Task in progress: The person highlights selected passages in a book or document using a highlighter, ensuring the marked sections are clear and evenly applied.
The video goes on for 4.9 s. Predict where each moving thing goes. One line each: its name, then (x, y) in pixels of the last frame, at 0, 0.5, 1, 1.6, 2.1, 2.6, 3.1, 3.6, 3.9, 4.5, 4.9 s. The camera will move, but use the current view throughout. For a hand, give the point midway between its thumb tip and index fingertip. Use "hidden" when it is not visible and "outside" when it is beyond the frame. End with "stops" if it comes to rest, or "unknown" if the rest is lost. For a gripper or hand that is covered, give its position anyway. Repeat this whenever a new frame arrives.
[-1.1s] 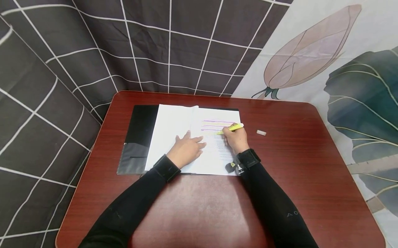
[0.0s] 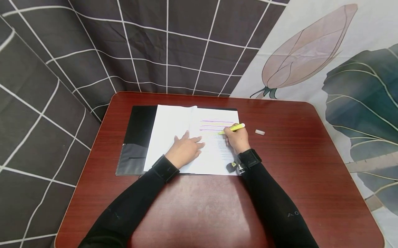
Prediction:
yellow highlighter: (233, 129) (234, 129) (236, 129) (239, 129) (240, 130) (242, 130) (243, 130) (246, 130) (247, 130) (249, 131) (250, 131)
right hand: (230, 131) (231, 131) (233, 131) (235, 131) (236, 131) (239, 132) (240, 132) (242, 132) (243, 132) (245, 132) (247, 132)

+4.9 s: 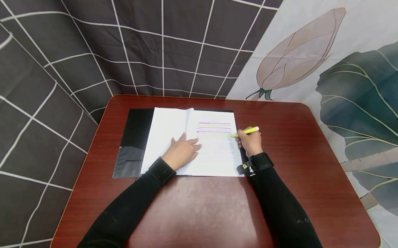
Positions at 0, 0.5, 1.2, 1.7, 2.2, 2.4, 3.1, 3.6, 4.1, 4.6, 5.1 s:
yellow highlighter: (246, 132) (248, 130) (209, 130) (209, 130) (210, 129) (211, 130) (213, 130) (214, 130) (215, 130) (237, 138) (234, 139)
right hand: (243, 133) (242, 130) (208, 132) (207, 132) (207, 132) (208, 132) (211, 132) (212, 133) (214, 132) (234, 136) (231, 139)

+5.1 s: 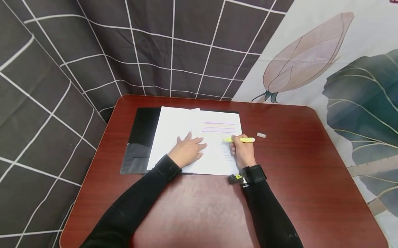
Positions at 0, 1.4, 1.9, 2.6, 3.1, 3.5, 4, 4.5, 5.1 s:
yellow highlighter: (240, 140) (241, 140) (240, 138) (219, 131) stops
right hand: (237, 140) (238, 138) (237, 138) (218, 132) stops

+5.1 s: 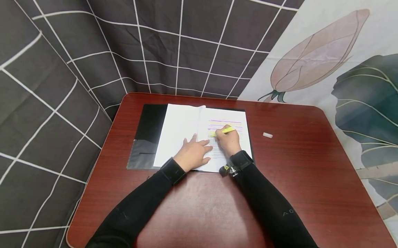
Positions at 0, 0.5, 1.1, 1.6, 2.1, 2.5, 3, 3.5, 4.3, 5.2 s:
yellow highlighter: (223, 131) (226, 131) (227, 132) (229, 132) (232, 132) (233, 132) (235, 132) (236, 132) (239, 132) (241, 133)
right hand: (221, 134) (223, 134) (226, 135) (228, 135) (230, 135) (231, 136) (232, 136) (234, 135) (236, 136) (239, 135)

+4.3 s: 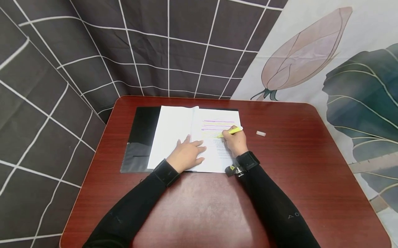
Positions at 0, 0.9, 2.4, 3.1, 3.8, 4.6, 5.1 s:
yellow highlighter: (231, 132) (234, 132) (239, 133) (243, 133) (247, 133) (250, 133) (251, 134)
right hand: (229, 135) (232, 135) (237, 135) (241, 135) (244, 136) (247, 135) (248, 135)

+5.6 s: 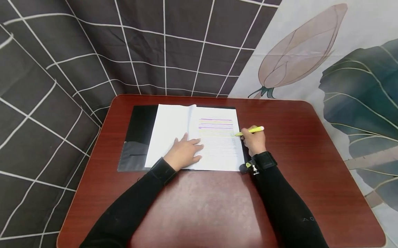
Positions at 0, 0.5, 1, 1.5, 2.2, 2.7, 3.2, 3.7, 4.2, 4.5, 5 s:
yellow highlighter: (251, 131) (217, 129) (212, 129) (211, 130) (212, 130) (213, 130) (213, 130) (214, 130) (238, 133) (255, 138) (267, 145)
right hand: (248, 132) (215, 132) (209, 133) (209, 133) (211, 133) (211, 132) (212, 132) (213, 132) (235, 131) (251, 134) (263, 143)

